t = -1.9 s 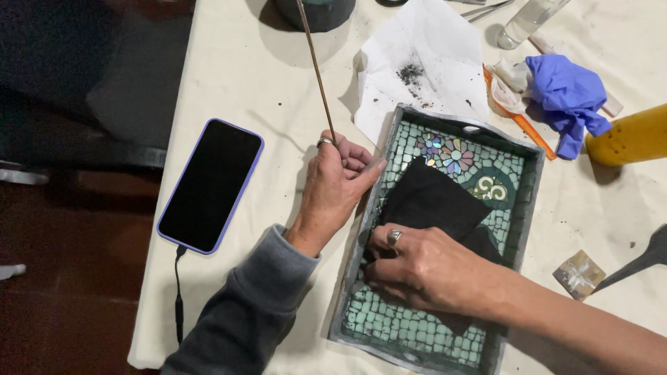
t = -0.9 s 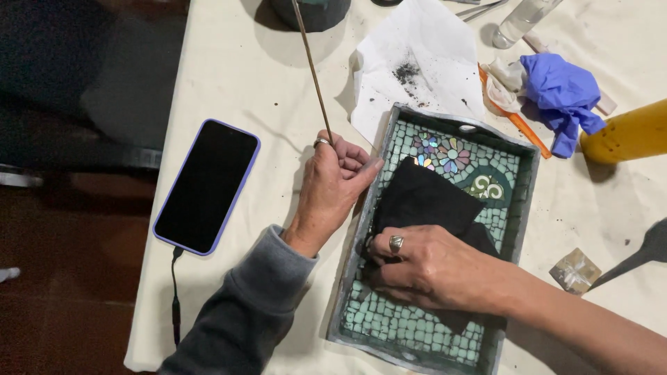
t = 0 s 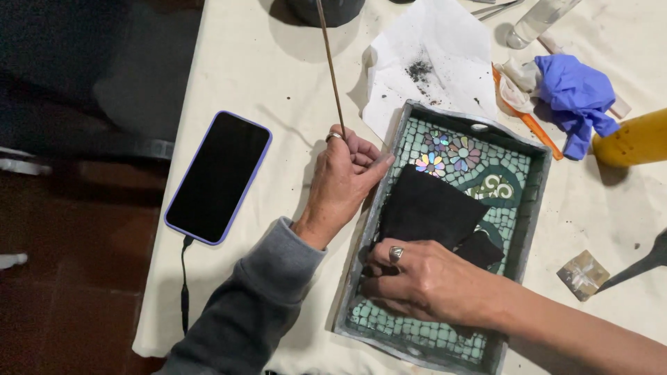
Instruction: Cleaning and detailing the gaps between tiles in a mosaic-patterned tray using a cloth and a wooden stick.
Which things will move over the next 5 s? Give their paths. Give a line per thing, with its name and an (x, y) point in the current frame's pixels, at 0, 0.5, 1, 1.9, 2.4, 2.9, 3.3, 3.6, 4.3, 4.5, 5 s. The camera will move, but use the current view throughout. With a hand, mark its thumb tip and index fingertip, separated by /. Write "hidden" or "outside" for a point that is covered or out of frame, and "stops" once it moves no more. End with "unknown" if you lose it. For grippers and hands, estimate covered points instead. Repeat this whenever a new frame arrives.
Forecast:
thin wooden stick: (331, 65) (328, 68) (328, 65) (332, 70) (329, 71) (327, 70) (332, 71) (329, 71) (327, 67) (324, 83) (391, 165)
black cloth: (434, 229) (430, 233) (431, 234) (432, 237) (433, 247) (432, 254) (434, 255) (433, 258) (435, 257) (455, 275) (455, 275)
green mosaic tray: (444, 237) (444, 237) (444, 237) (444, 237) (444, 237) (444, 237) (444, 237) (444, 237) (444, 237) (440, 248) (457, 246)
small flat metal blade tool: hidden hidden hidden hidden hidden hidden hidden hidden hidden (470, 242) (566, 159)
left hand: (390, 161)/(359, 150) (388, 162)/(357, 151) (387, 161)/(358, 153) (390, 163)/(359, 155) (388, 163)/(358, 154) (388, 164)/(358, 155) (389, 163)/(358, 154) (386, 164)/(357, 156) (389, 164)/(358, 153) (382, 167)/(361, 163) (384, 239)/(372, 212)
right hand: (375, 300)/(368, 290) (376, 299)/(371, 291) (378, 294)/(375, 286) (364, 304)/(363, 295) (382, 314)/(368, 307) (381, 315)/(379, 314) (387, 311)/(378, 303) (388, 319)/(385, 317) (405, 316)/(405, 310) (463, 243)/(487, 231) (540, 160)/(544, 154)

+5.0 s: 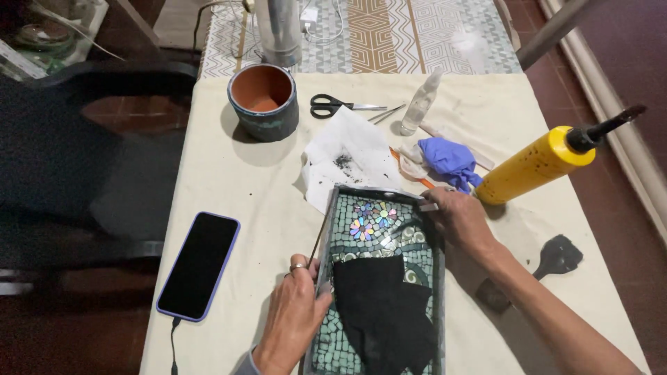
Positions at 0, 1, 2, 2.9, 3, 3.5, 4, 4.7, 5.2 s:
thin wooden stick: (320, 233) (313, 168) (295, 157) (273, 159) (254, 164) (259, 188) (263, 184) (258, 187) (285, 232)
black cloth: (384, 312) (384, 312) (384, 312) (384, 312) (384, 312) (340, 258) (387, 254) (357, 266) (415, 255)
green mosaic tray: (379, 283) (387, 272) (391, 268) stops
small flat metal blade tool: (429, 206) (471, 238) (381, 167) (388, 173) (402, 173) stops
left hand: (327, 291)/(313, 272) (324, 221)/(309, 215) (311, 202)/(306, 195) (300, 210)/(294, 198) (293, 208)/(287, 203) (312, 221)/(297, 228) (317, 220)/(297, 226) (313, 220)/(295, 229) (306, 226)/(298, 223)
right hand: (426, 208)/(425, 203) (473, 245)/(471, 239) (400, 188)/(399, 181) (391, 177)/(392, 170) (381, 220)/(383, 215) (336, 289)/(312, 263) (366, 259)/(353, 231) (321, 282)/(314, 260) (395, 272)/(402, 238)

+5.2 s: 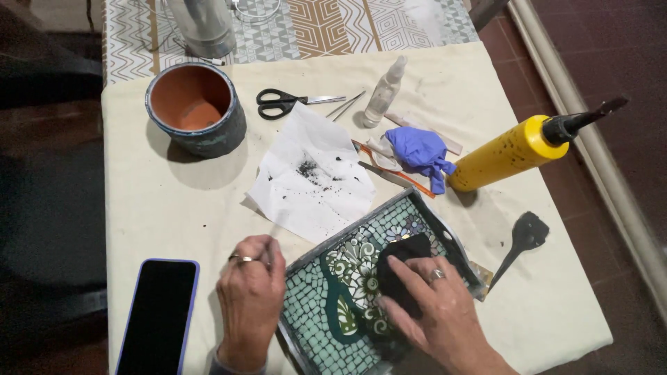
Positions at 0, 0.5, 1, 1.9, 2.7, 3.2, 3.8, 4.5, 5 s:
thin wooden stick: (248, 258) (394, 251) (429, 269) (414, 286) (415, 291) (412, 286) stops
black cloth: (404, 273) (431, 265) stops
left hand: (273, 247)/(264, 245) (333, 289)/(336, 283) (266, 267)/(261, 245) (280, 261)/(258, 252) (282, 259)/(258, 247) stops
right hand: (385, 300)/(391, 259) (360, 318)/(343, 267) (378, 263)/(394, 266) (350, 256)/(360, 263) (354, 260)/(362, 264) (352, 258)/(357, 261) (349, 258)/(355, 262) (350, 257)/(357, 263) (350, 257)/(352, 260)

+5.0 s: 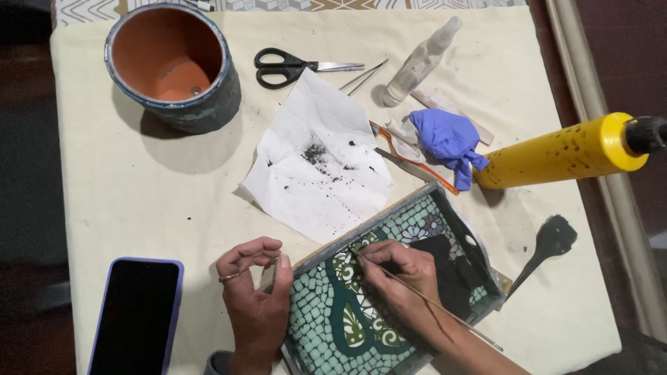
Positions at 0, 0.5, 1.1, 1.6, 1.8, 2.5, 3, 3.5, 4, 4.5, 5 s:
right hand: (360, 266)/(362, 268) (367, 261)/(372, 266) (371, 257)/(378, 268) (376, 252)/(384, 261) (377, 252)/(383, 259) (380, 251)/(387, 257) (380, 250)/(386, 257) (376, 257)/(386, 264) (374, 262)/(383, 269) (370, 261)/(379, 269) (369, 264)/(375, 270)

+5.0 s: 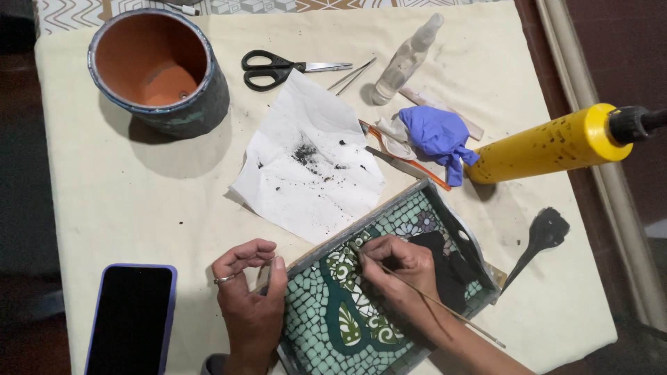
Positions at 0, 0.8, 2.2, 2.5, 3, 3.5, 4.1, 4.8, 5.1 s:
thin wooden stick: (430, 298) (436, 298) (444, 285) (435, 287) (438, 286) (439, 282) (443, 285) (411, 290) (408, 287)
right hand: (360, 263)/(367, 268) (361, 267)/(368, 273) (367, 273)/(376, 276) (359, 273)/(362, 276) (361, 273)/(366, 278) (361, 271)/(368, 278) (366, 271)/(374, 276) (342, 273)/(350, 280) (339, 271)/(342, 276)

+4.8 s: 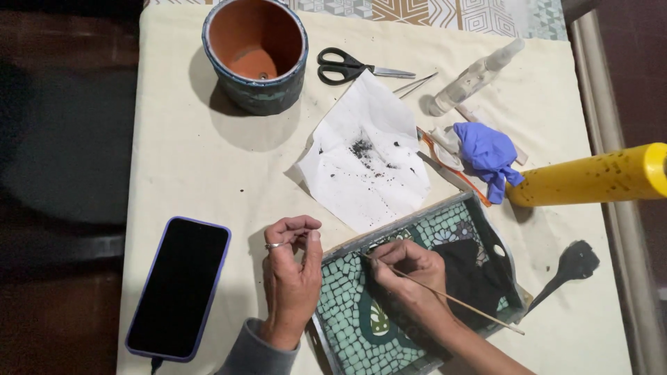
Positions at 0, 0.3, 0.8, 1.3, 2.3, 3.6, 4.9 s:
thin wooden stick: (443, 294) (440, 290) (439, 290) (438, 292) (420, 305) (407, 305) (427, 305)
left hand: (317, 239)/(304, 225) (318, 239)/(306, 224) (318, 239)/(303, 225) (316, 238)/(302, 224) (311, 235)/(301, 222) (309, 233)/(301, 220) (294, 231)/(286, 215)
right hand: (377, 267)/(384, 275) (374, 265)/(377, 270) (372, 264)/(376, 268) (371, 267)/(375, 275) (353, 272)/(359, 280) (340, 277)/(346, 285) (355, 276)/(358, 280)

